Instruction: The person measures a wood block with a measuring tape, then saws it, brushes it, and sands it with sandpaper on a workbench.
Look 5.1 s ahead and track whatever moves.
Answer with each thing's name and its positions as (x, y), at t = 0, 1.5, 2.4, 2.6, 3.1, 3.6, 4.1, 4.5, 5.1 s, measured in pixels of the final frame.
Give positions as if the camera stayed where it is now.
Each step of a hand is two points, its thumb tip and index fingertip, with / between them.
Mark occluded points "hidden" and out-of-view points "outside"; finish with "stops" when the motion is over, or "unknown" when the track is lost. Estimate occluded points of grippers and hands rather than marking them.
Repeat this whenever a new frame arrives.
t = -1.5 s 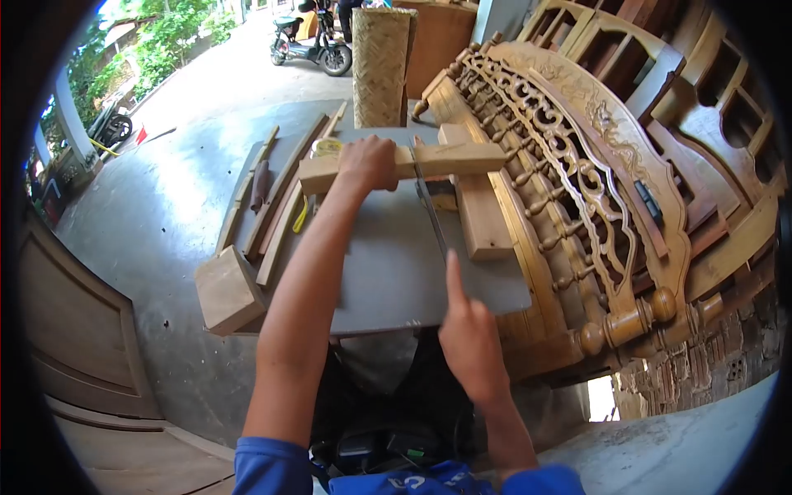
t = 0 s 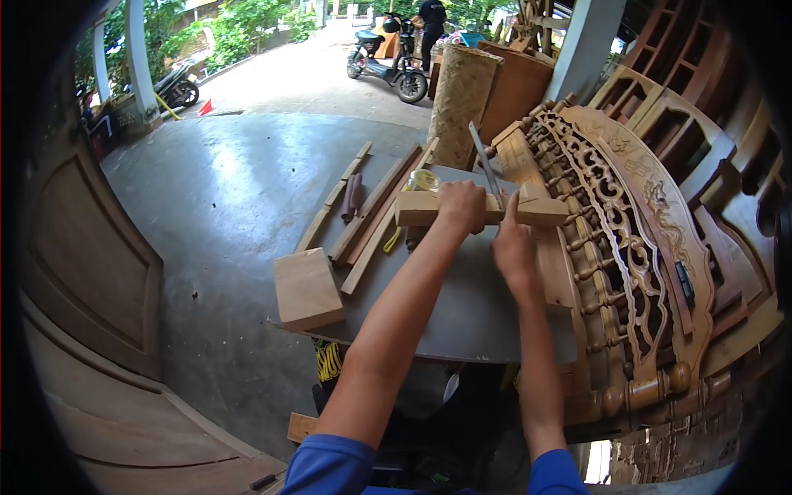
long notched wooden workpiece: (485, 209) (488, 211) (489, 211) (489, 211) (487, 209) (502, 210) (489, 209) stops
metal hacksaw blade: (490, 177) (519, 261) (509, 206) (525, 261) (545, 303) (551, 275) (525, 269) (516, 237) (498, 170)
right hand: (507, 233)/(515, 192) (519, 331)/(528, 287) (509, 261)/(518, 227) (531, 320)/(537, 275) (551, 394)/(569, 346) (537, 372)/(565, 326) (516, 354)/(536, 308) (511, 325)/(529, 278) (496, 227)/(510, 194)

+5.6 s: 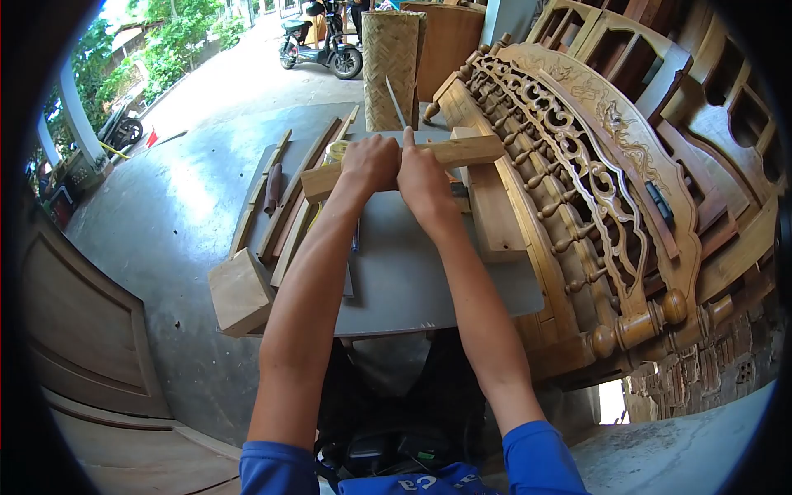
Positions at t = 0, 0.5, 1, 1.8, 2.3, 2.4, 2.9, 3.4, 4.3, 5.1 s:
long notched wooden workpiece: (402, 163) (400, 164) (398, 164) (413, 170) (406, 165) (407, 165) (407, 165) (404, 163) (404, 160) (413, 176)
metal hacksaw blade: (403, 120) (392, 111) (403, 141) (415, 140) (419, 165) (406, 125) (426, 172) (439, 210) (525, 235) (447, 218)
left hand: (392, 174)/(387, 159) (395, 176)/(389, 161) (395, 178)/(391, 166) (404, 182)/(399, 166) (391, 178)/(389, 169) (392, 177)/(388, 168) (392, 177)/(387, 166) (390, 176)/(383, 163) (391, 175)/(386, 163) (398, 199)/(390, 173)
right hand: (412, 162)/(416, 129) (412, 162)/(415, 125) (430, 204)/(429, 161) (430, 200)/(435, 155) (435, 247)/(441, 197) (420, 185)/(426, 142) (448, 258)/(453, 206) (464, 311)/(469, 258) (548, 356)/(557, 299) (469, 315)/(474, 264)

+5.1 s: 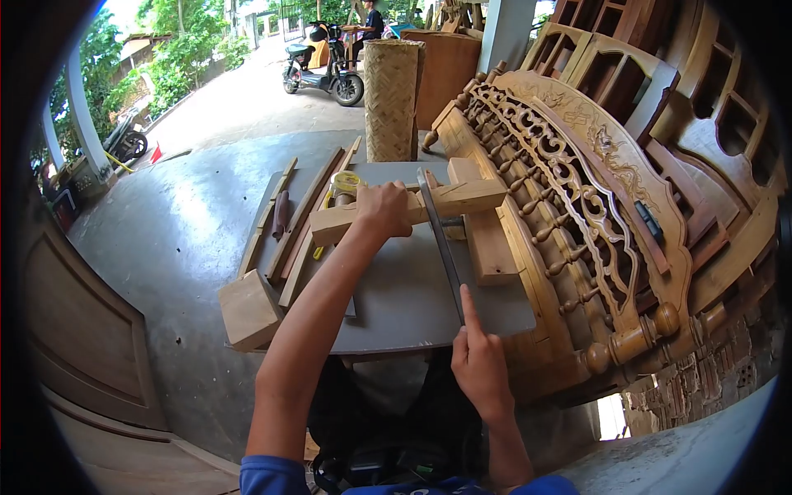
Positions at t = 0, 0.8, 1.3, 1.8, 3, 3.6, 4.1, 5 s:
long notched wooden workpiece: (412, 207) (410, 207) (406, 208) (399, 205) (369, 188) (405, 212) (411, 201) (388, 206)
metal hacksaw blade: (443, 245) (413, 184) (405, 176) (592, 227) (282, 119) (288, 194) stops
curled maroon sandpaper: (281, 214) (281, 214) (281, 214) (281, 214) (281, 214) (281, 214) (275, 191) (483, 161)
left hand: (399, 228)/(391, 203) (398, 220)/(392, 208) (395, 219)/(386, 206) (411, 221)/(389, 201) (284, 110)/(287, 127) (310, 184)/(291, 195) (275, 179)/(278, 184) (339, 243)/(334, 209)
right hand: (464, 333)/(468, 286) (429, 244)/(433, 205) (421, 234)/(425, 194) (585, 334)/(601, 286) (344, 155)/(335, 148) (409, 198)/(419, 204) (428, 170)/(422, 177) (481, 146)/(477, 152)

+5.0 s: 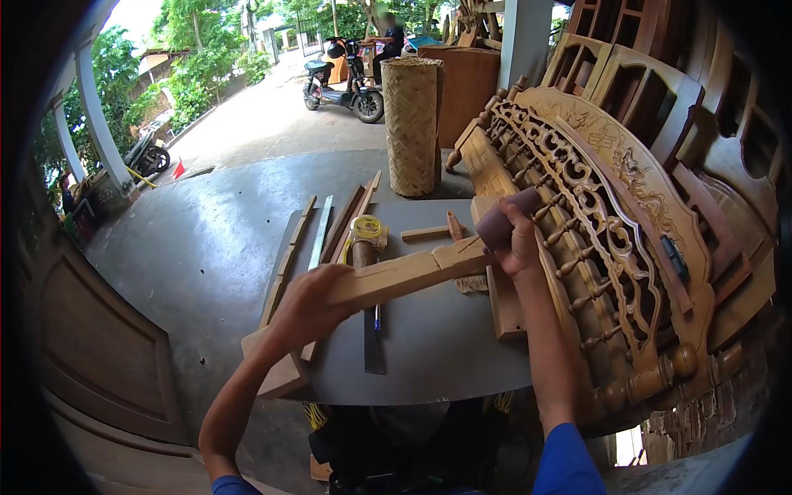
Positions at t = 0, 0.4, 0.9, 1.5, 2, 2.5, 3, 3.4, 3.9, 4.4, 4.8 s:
long notched wooden workpiece: (406, 273) (393, 243) (411, 216) (410, 241) (406, 242) (402, 244) (421, 168) (404, 204) (402, 211) (407, 200) (411, 188)
curled maroon sandpaper: (506, 218) (530, 207) (532, 197) (471, 214) (466, 212) (458, 220) (491, 202) (475, 209) (470, 213) (478, 208) (487, 205)
wide chisel with wooden handle: (371, 309) (371, 309) (371, 309) (371, 309) (371, 309) (366, 313) (308, 245) (308, 244) (303, 250) stops
short square wood block: (280, 369) (280, 369) (280, 369) (280, 369) (280, 369) (280, 369) (280, 369) (280, 369) (280, 369) (272, 353) (372, 314)
left hand: (358, 308)/(352, 273) (335, 270)/(327, 250) (343, 231)/(339, 227) (373, 263)/(366, 233) (404, 260)/(394, 229) (380, 300)/(348, 284) (322, 237)/(305, 213) (316, 239)/(306, 222) (289, 369)/(267, 301) (294, 395)/(264, 312) (376, 344)/(387, 277)
right hand: (504, 199)/(500, 203) (541, 196)/(535, 188) (517, 191)/(523, 187) (473, 227)/(476, 207) (469, 232)/(469, 209) (452, 257)/(453, 221) (456, 216)/(485, 187) (447, 233)/(465, 201) (446, 240)/(460, 204) (453, 235)/(469, 197) (454, 230)/(473, 194)

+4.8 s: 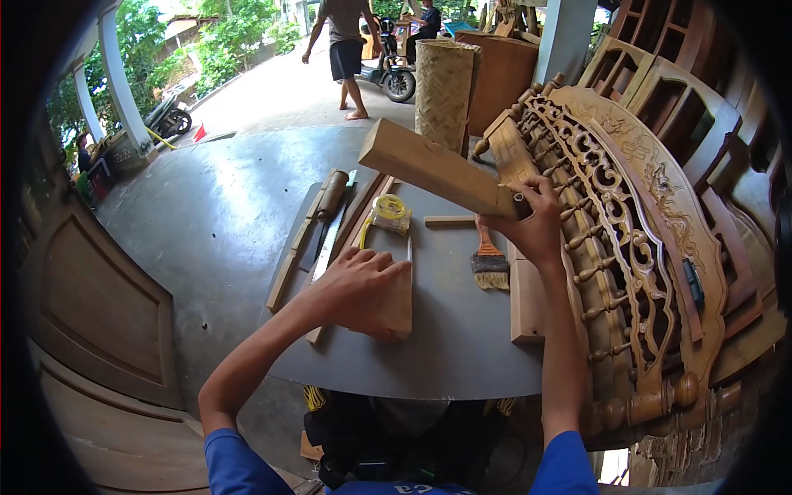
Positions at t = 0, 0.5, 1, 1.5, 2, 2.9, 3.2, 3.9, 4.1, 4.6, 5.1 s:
long notched wooden workpiece: (443, 172) (443, 179) (421, 234) (435, 233) (428, 241) (445, 236) (447, 234) (440, 235) (439, 236) (445, 238) (446, 239)
curled maroon sandpaper: (522, 202) (521, 204) (485, 223) (515, 201) (499, 231) (475, 219) (470, 217) (524, 216) (507, 208) (482, 208) (476, 216)
short square wood block: (386, 301) (401, 262) (401, 278) stops
left hand: (386, 334)/(407, 264) (404, 294)/(417, 224) (389, 204)/(388, 182) (450, 253)/(429, 225) (471, 214)/(478, 204) (441, 255)/(423, 227) (442, 249)/(426, 221) (441, 254)/(426, 225) (440, 256)/(426, 227) stops
right hand: (483, 223)/(507, 187) (483, 228)/(506, 191) (475, 252)/(477, 215) (509, 221)/(513, 199) (502, 216)/(486, 201) (471, 227)/(478, 193) (468, 220)/(467, 204) (510, 190)/(509, 208) (500, 195)/(496, 193) (501, 199)/(498, 201) (488, 207)/(486, 204)

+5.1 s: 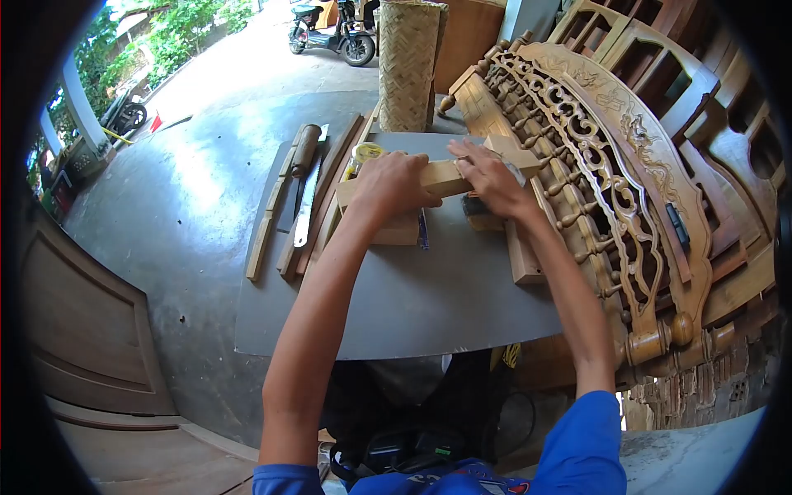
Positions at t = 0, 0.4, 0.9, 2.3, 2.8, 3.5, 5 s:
curled maroon sandpaper: (464, 157) (502, 153) (487, 154) (527, 153) (532, 170) (541, 173) (496, 176)
left hand: (435, 203)/(418, 174) (435, 202)/(416, 175) (435, 204)/(418, 176) (433, 203)/(416, 176) (445, 199)/(425, 172) (441, 198)/(425, 170) (485, 175)/(485, 176)
right hand: (478, 146)/(473, 145) (490, 137)/(489, 133) (486, 149)/(481, 140) (531, 140)/(516, 142) (526, 155)/(526, 151) (539, 166)/(542, 152) (491, 158)/(499, 150)

